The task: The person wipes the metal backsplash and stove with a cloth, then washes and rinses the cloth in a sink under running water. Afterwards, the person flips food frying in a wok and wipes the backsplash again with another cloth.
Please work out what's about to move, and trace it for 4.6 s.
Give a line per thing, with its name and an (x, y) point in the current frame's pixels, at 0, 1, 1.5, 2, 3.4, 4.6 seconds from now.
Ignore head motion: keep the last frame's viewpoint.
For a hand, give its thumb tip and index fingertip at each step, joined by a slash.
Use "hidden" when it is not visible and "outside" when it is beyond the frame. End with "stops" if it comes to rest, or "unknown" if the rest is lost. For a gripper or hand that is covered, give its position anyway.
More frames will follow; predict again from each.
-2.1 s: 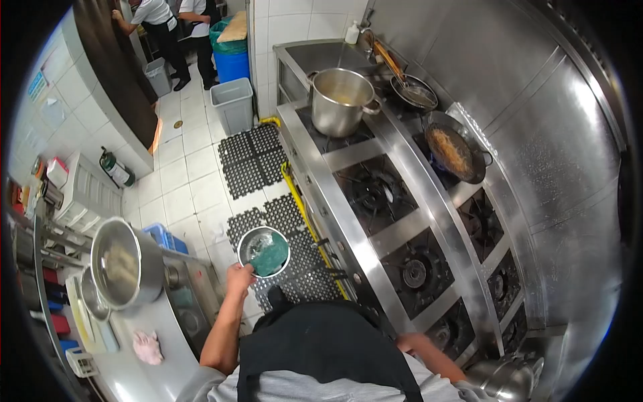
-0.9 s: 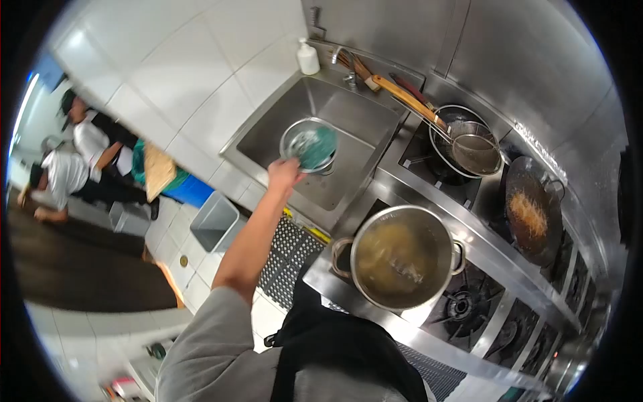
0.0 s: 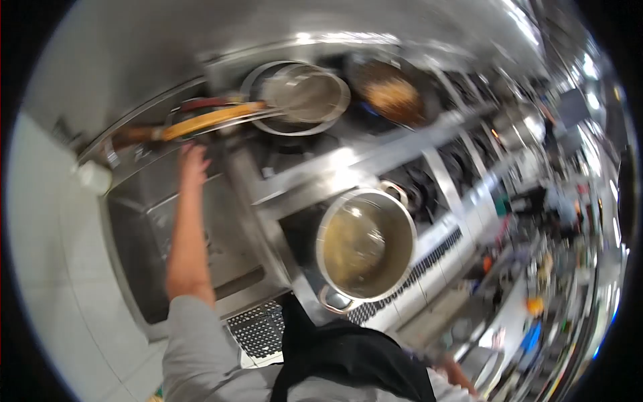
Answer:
gray cleaning cloth: hidden (510, 252) (516, 208) (522, 170) (496, 94) outside
left hand: (202, 147)/(194, 139) (487, 251)/(478, 261) (518, 203)/(521, 206) (517, 165)/(516, 165) (467, 101)/(457, 97) (456, 103)/(447, 95)
right hand: (427, 371)/(432, 368) (513, 267)/(516, 264) (517, 216)/(516, 213) (529, 168)/(528, 167) (497, 85)/(492, 84) outside

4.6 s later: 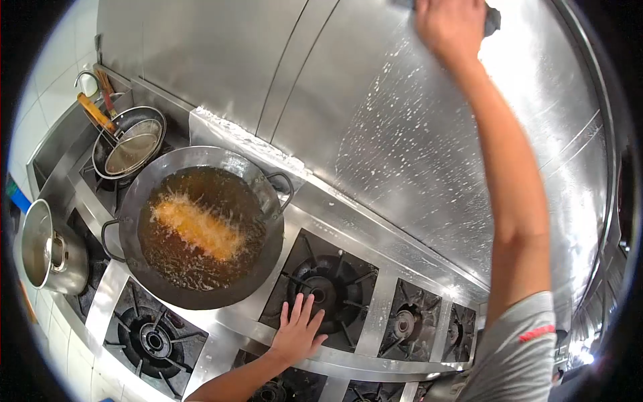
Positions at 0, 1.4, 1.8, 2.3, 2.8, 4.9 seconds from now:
gray cleaning cloth: (464, 14) (389, 215) (585, 147) (467, 198) (458, 225) (574, 256)
left hand: (326, 338)/(322, 314) (332, 343)/(324, 318) (335, 343)/(329, 315) (335, 342)/(329, 315) (335, 342)/(330, 315) (344, 334)/(331, 308)
right hand: outside (390, 238)/(389, 219) (582, 125)/(585, 121) (468, 220)/(468, 209) (447, 240)/(450, 223) (579, 236)/(583, 240)

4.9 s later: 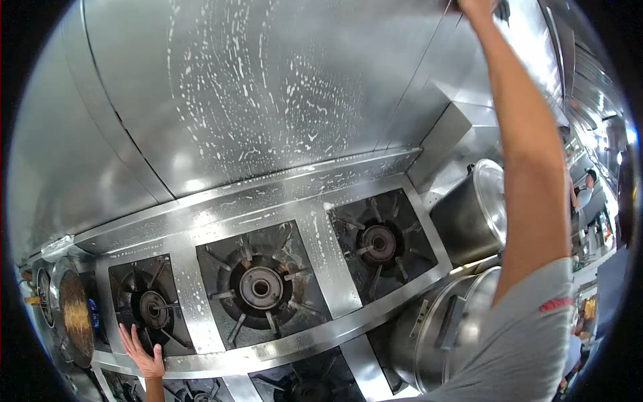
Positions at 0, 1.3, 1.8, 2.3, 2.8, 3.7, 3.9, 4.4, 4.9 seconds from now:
gray cleaning cloth: (494, 8) outside (226, 171) (231, 143) (237, 113) (366, 153) (405, 146) (401, 163) (210, 231)
right hand: outside outside (213, 131)/(244, 121) unknown

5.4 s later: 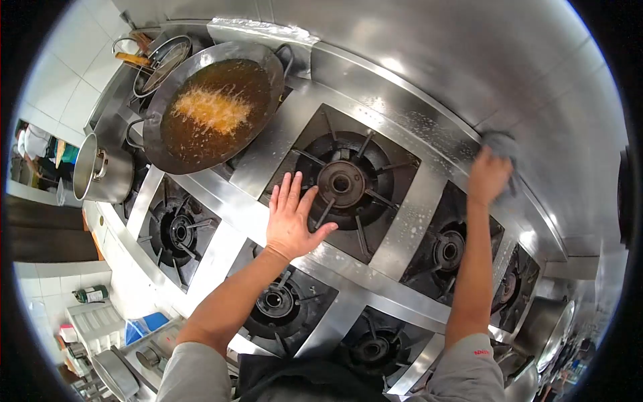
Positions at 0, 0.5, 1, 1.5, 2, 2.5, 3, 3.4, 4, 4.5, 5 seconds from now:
gray cleaning cloth: (500, 156) (343, 51) (314, 49) (319, 63) (403, 120) (413, 117) (493, 180) (379, 123) (525, 227) (520, 226) (473, 320)
left hand: (333, 225)/(314, 188) (324, 222)/(307, 190) (318, 220)/(304, 191) (316, 221)/(303, 193) (318, 220)/(305, 194) (318, 219)/(305, 195) (323, 219)/(310, 192) stops
right hand: (483, 149)/(491, 151) (330, 57)/(332, 51) (327, 62)/(309, 45) (329, 72)/(315, 63) (406, 139)/(406, 134) (424, 132)/(423, 128) (496, 189)/(493, 181) (410, 149)/(401, 137) (531, 227)/(531, 228) (511, 226)/(516, 223) (459, 319)/(471, 312)

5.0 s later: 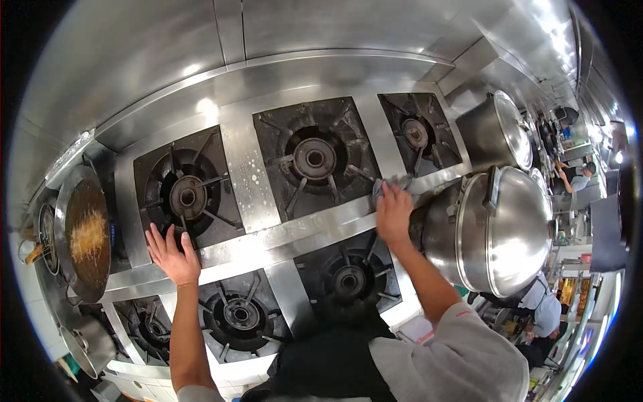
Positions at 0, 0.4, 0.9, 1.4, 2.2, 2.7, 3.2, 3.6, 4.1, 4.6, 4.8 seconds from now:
gray cleaning cloth: (390, 191) (260, 249) (406, 173) (458, 128) (419, 88) (310, 89) (235, 140) (229, 191) (230, 254) (332, 211) (215, 242)
left hand: (183, 234)/(170, 227) (182, 235)/(167, 226) (182, 234)/(166, 222) (185, 230)/(168, 218) (189, 228)/(169, 217) (190, 232)/(169, 217) (187, 235)/(163, 223) (185, 237)/(162, 226) stops
right hand: (375, 201)/(381, 186) (260, 258)/(255, 250) (411, 176)/(418, 166) (448, 117)/(452, 122) (415, 89)/(419, 90) (306, 88)/(310, 89) (225, 166)/(223, 148) (230, 212)/(224, 200) (243, 265)/(234, 258) (323, 228)/(323, 219) (225, 266)/(217, 259)

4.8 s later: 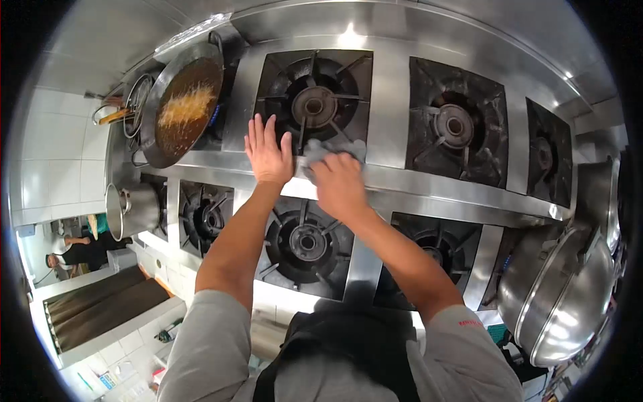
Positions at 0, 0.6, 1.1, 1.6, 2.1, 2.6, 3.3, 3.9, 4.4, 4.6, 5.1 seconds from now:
gray cleaning cloth: (332, 155) (385, 44) (256, 43) (339, 42) (247, 63) (236, 163) (435, 198) (298, 193) (480, 199) (332, 195) (352, 286)
left hand: (288, 137)/(272, 118) (279, 136)/(263, 119) (275, 138)/(259, 122) (274, 139)/(258, 122) (274, 140)/(259, 127) (266, 267)/(256, 263) (278, 360)/(279, 359) (252, 334)/(255, 333) (255, 333)/(259, 332) (254, 334)/(257, 332) (279, 343)/(280, 343)
right hand: (329, 184)/(325, 172) (381, 48)/(385, 40) (259, 49)/(259, 42) (344, 40)/(344, 37) (250, 67)/(248, 66) (241, 177)/(233, 173) (455, 189)/(455, 195) (345, 166)/(339, 168) (470, 194)/(469, 194) (335, 203)/(338, 198) (368, 281)/(368, 275)

